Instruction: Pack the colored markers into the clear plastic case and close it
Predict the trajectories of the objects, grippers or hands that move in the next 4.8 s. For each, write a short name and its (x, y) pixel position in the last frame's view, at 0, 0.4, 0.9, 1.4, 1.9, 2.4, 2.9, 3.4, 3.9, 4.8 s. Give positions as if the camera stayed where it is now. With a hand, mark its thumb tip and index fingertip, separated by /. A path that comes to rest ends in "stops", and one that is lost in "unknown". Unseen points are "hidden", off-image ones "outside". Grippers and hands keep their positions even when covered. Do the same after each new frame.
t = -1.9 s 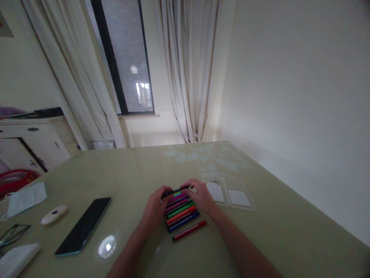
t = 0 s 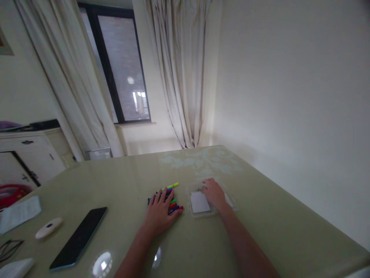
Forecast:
clear plastic case: (210, 201) (205, 203) (201, 205) (203, 203) (199, 204) stops
red marker: (169, 214) (165, 215) (166, 219) (166, 221) (177, 213) (176, 207) (182, 198) (183, 201) stops
dark blue marker: (168, 211) hidden hidden hidden (156, 202) stops
bright green marker: (168, 204) hidden hidden hidden hidden hidden (154, 210) stops
left hand: (181, 209)/(174, 191) (174, 210)/(175, 203) (174, 206)/(175, 206) (174, 216)/(175, 215) (173, 197)/(174, 194) (170, 196)/(170, 195) (175, 202)/(176, 203) (177, 205)/(178, 201) (181, 210)/(181, 197) (183, 209)/(182, 196)
right hand: (205, 186)/(202, 183) (200, 189)/(195, 185) (195, 188)/(193, 185) (199, 189)/(196, 187) (188, 185)/(186, 187) (173, 202)/(171, 195) (178, 191)/(178, 188) (181, 194)/(181, 189) (179, 192)/(180, 194) (178, 192)/(180, 194)

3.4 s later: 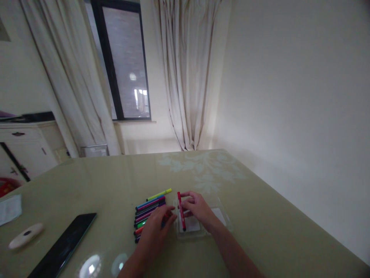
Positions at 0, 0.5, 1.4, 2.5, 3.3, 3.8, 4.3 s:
dark blue marker: (149, 233) (149, 233) (149, 233) (159, 228) (168, 224) (186, 205) (182, 215)
left hand: (175, 216)/(175, 211) (179, 222)/(179, 206) (181, 222)/(180, 205) (166, 225)/(166, 227) (168, 203)/(167, 202) (181, 228)/(182, 221) (181, 234)/(184, 221)
right hand: (180, 203)/(180, 197) (177, 202)/(178, 202) (176, 202)/(178, 203) (179, 205)/(178, 205) (175, 203)/(175, 207) (183, 198)/(183, 197) (182, 209)/(183, 203)

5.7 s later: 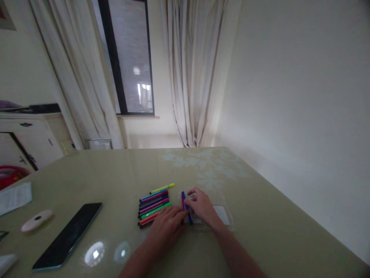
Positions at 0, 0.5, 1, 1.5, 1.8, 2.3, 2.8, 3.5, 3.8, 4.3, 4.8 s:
brown marker: (153, 221) (153, 221) (153, 221) (160, 216) (164, 217) (178, 209) (183, 203) (193, 197) (193, 199) (192, 206) (190, 207)
left hand: (181, 225)/(190, 213) (180, 224)/(192, 214) (183, 226)/(190, 218) (168, 208)/(166, 211) (168, 213)/(168, 214) (182, 210)/(181, 208) (183, 212)/(183, 203) (184, 228)/(188, 212) (183, 228)/(186, 205) (183, 230)/(192, 214) (184, 227)/(194, 218)
right hand: (187, 202)/(187, 195) (187, 200)/(187, 196) (188, 200)/(186, 202) (188, 204)/(186, 204) (189, 205)/(184, 204) (184, 199)/(181, 202) (188, 197)/(185, 195) (194, 190)/(192, 188) (194, 190)/(191, 191) (191, 197)/(189, 195) (189, 205)/(189, 201)

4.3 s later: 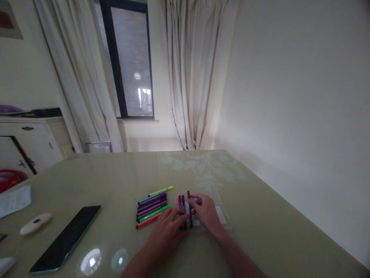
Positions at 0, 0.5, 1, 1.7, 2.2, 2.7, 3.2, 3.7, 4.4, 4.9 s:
clear plastic case: (203, 213) (203, 213) (203, 213) (203, 213) (203, 213) (203, 213) (203, 213) (203, 213) (201, 208) (200, 205)
left hand: (181, 233)/(190, 217) (182, 231)/(192, 221) (181, 229)/(193, 220) (181, 229)/(192, 220) (181, 229)/(192, 221) (182, 229)/(192, 221) (181, 229)/(192, 222) (184, 231)/(192, 228) (184, 224)/(192, 222) (164, 211)/(165, 213)
right hand: (189, 200)/(188, 198) (188, 208)/(187, 204) (188, 207)/(187, 201) (188, 206)/(187, 198) (188, 207)/(187, 197) (188, 208)/(187, 198) (189, 209)/(185, 205) (189, 211)/(186, 207) (189, 210)/(184, 211) (189, 204)/(185, 199)

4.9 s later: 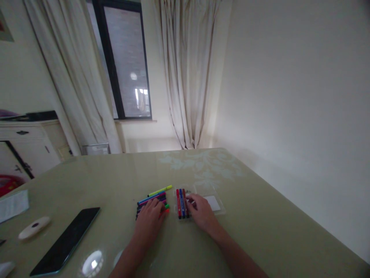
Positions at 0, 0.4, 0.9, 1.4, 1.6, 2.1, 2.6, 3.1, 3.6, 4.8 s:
orange marker: (155, 217) (155, 217) (174, 213) (174, 215) (184, 199) (187, 202) (187, 202) (185, 200) stops
bright green marker: (160, 210) (160, 210) (160, 210) (160, 210) (160, 210) (160, 210) (160, 210) (156, 214) (174, 211) (189, 200)
left hand: (164, 210)/(164, 212) (165, 210)/(167, 209) (168, 197)/(167, 199) (170, 198)/(166, 202) (176, 208)/(175, 200) (180, 224)/(193, 213) (181, 223)/(192, 213) (162, 211)/(163, 211) (171, 199)/(169, 197) (188, 232)/(195, 213)
right hand: (188, 202)/(185, 198) (185, 200)/(182, 197) (174, 213)/(172, 208) (174, 216)/(174, 208) (185, 200)/(184, 196) (190, 204)/(188, 205) (190, 204)/(187, 206) (190, 199)/(187, 198) (175, 213)/(177, 210) (191, 203)/(189, 206)

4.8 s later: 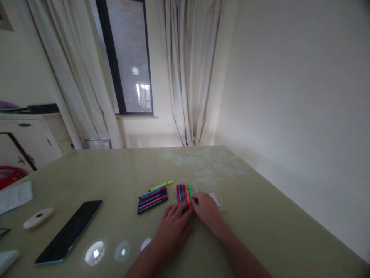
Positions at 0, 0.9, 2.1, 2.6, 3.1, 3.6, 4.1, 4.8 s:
clear plastic case: (198, 198) (198, 198) (198, 198) (197, 199) (191, 201) stops
dark green marker: (153, 206) (179, 209) (193, 197) stops
pink marker: (153, 203) (153, 203) (153, 203) (154, 201) (159, 195) (178, 202) (194, 200) (195, 201)
left hand: (188, 227)/(195, 209) (173, 196)/(171, 192) (183, 223)/(191, 207) (162, 201)/(164, 199) (160, 192)/(162, 191) (175, 198)/(176, 193) (183, 219)/(188, 208) (151, 200)/(151, 199)
right hand: (192, 199)/(190, 202) (179, 201)/(177, 206) (195, 196)/(192, 196) (195, 196)/(191, 195) (190, 198)/(187, 199) (178, 205)/(179, 201) (194, 200)/(191, 197) (193, 197)/(190, 196)

